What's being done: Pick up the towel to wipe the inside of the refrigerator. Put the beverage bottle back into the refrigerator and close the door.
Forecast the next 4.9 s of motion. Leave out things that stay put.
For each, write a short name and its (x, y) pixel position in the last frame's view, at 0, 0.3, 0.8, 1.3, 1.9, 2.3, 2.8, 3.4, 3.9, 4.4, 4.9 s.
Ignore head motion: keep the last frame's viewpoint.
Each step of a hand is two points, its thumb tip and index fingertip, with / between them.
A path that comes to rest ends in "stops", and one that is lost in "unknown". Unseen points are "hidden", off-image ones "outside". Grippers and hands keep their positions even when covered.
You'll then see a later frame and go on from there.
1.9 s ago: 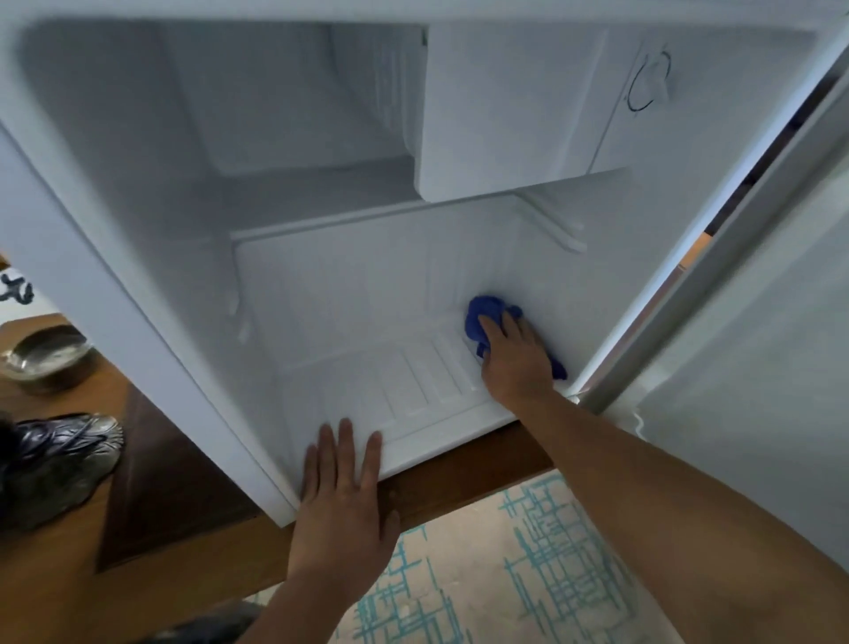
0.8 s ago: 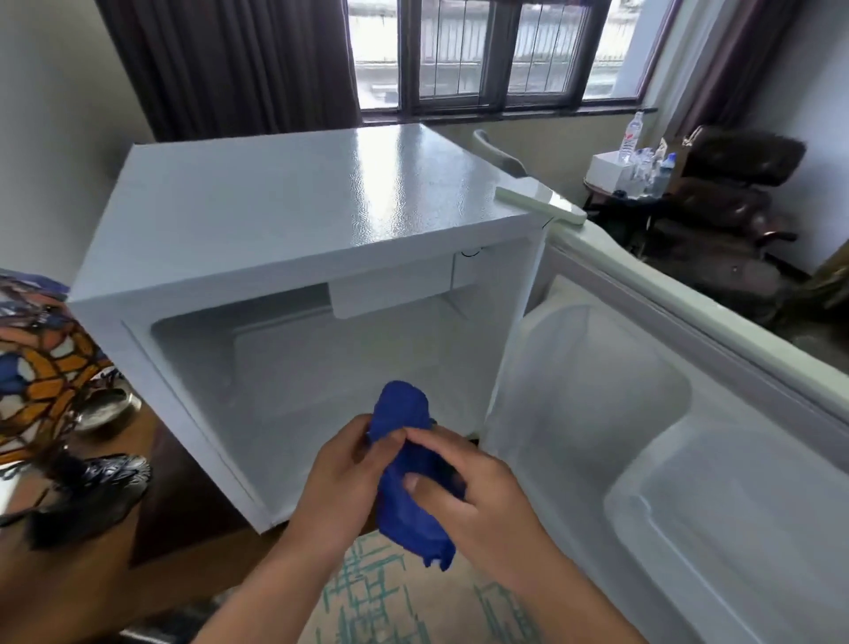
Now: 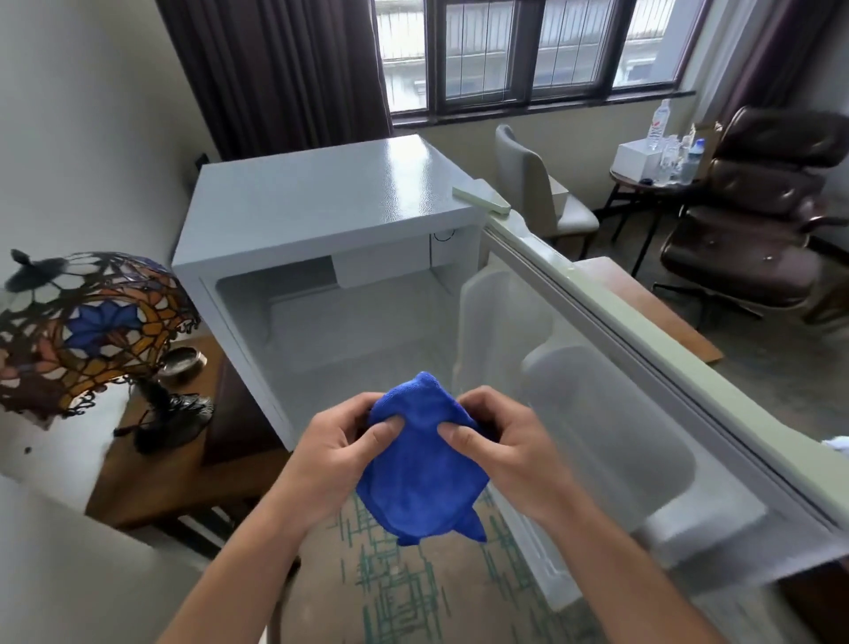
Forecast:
blue towel: (421, 462) (434, 514) outside outside outside outside (689, 314) (642, 330) stops
left hand: (404, 417)/(414, 406) (404, 459)/(409, 445) outside/(526, 612) outside outside (809, 339)/(809, 328) (662, 308)/(659, 300) (619, 324)/(617, 320) (591, 300)/(572, 296) (546, 267)/(510, 259) (529, 261)/(507, 257)
right hand: (445, 430)/(446, 427) (466, 460)/(466, 456) outside/(539, 635) outside outside outside (702, 304)/(695, 296) (654, 318)/(648, 314) (627, 290)/(626, 280) (543, 249)/(530, 235) (530, 259)/(515, 251)

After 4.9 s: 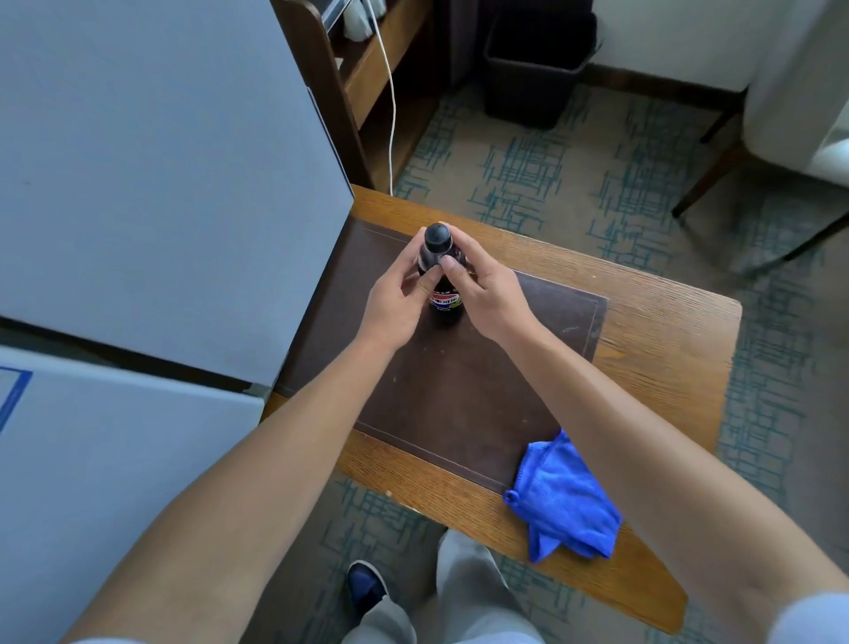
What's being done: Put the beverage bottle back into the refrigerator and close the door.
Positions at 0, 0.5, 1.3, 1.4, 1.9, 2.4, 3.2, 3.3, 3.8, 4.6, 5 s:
Pepsi bottle with black cap: (443, 279) (419, 289) outside outside hidden hidden hidden hidden outside outside outside
left hand: (443, 266)/(426, 230) (406, 269)/(395, 230) unknown
right hand: (446, 262)/(444, 227) (420, 259)/(426, 232) outside unknown

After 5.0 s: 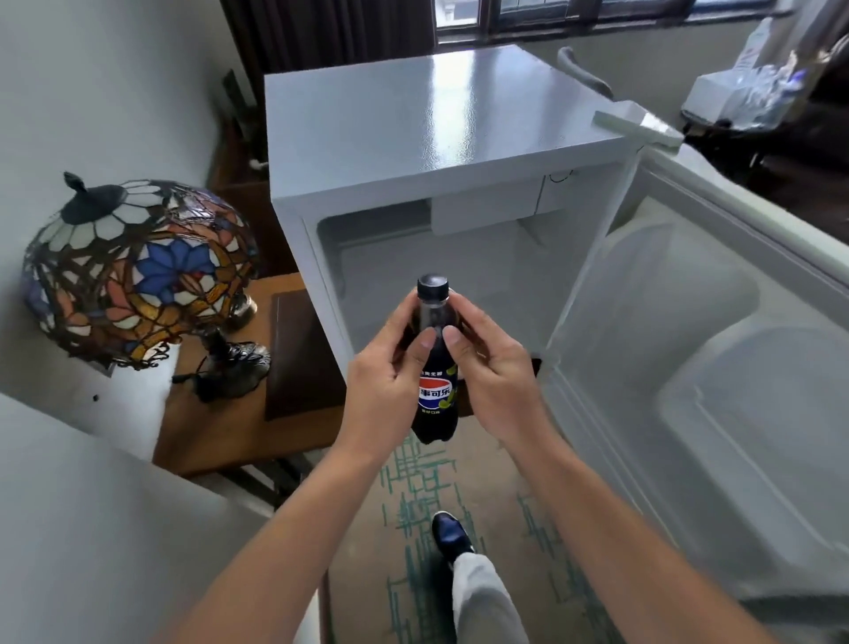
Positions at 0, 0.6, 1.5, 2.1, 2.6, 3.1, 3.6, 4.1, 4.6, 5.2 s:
Pepsi bottle with black cap: (434, 364) (413, 294) (423, 292) (422, 294) stops
white mini fridge door: (716, 385) (716, 385) (716, 385) (716, 385) (716, 385) (716, 385) (716, 385) (640, 385) (597, 401) (535, 382)
left hand: (429, 335)/(420, 290) (409, 277)/(401, 251) (419, 289)/(408, 267) (420, 293)/(403, 263) (406, 309)/(394, 276) (512, 370)/(495, 291) outside outside outside (827, 637)/(720, 480)
right hand: (449, 333)/(448, 294) (422, 276)/(419, 257) (433, 288)/(432, 264) (438, 282)/(435, 265) (508, 285)/(505, 260) (767, 427)/(783, 337) outside outside outside (774, 599)/(764, 516)

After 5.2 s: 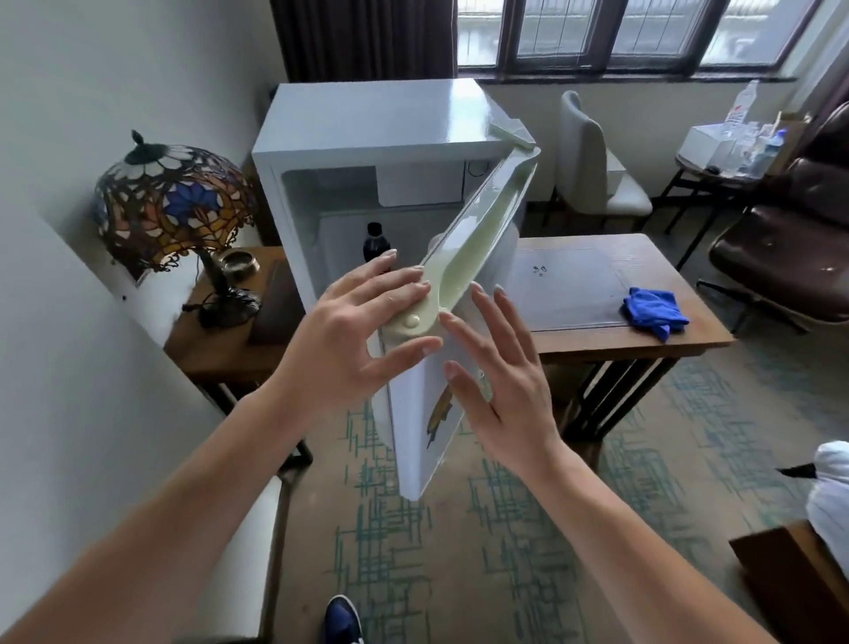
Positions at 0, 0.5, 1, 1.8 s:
white mini fridge door: (451, 332) (434, 308) (429, 285) (424, 276)
left hand: (433, 339)/(421, 284) (313, 271)/(315, 249) (269, 219)/(265, 194) (313, 213)/(265, 162)
right hand: (450, 358)/(449, 312) (406, 247)/(415, 206) (372, 236)/(368, 189) (366, 217)/(359, 166)

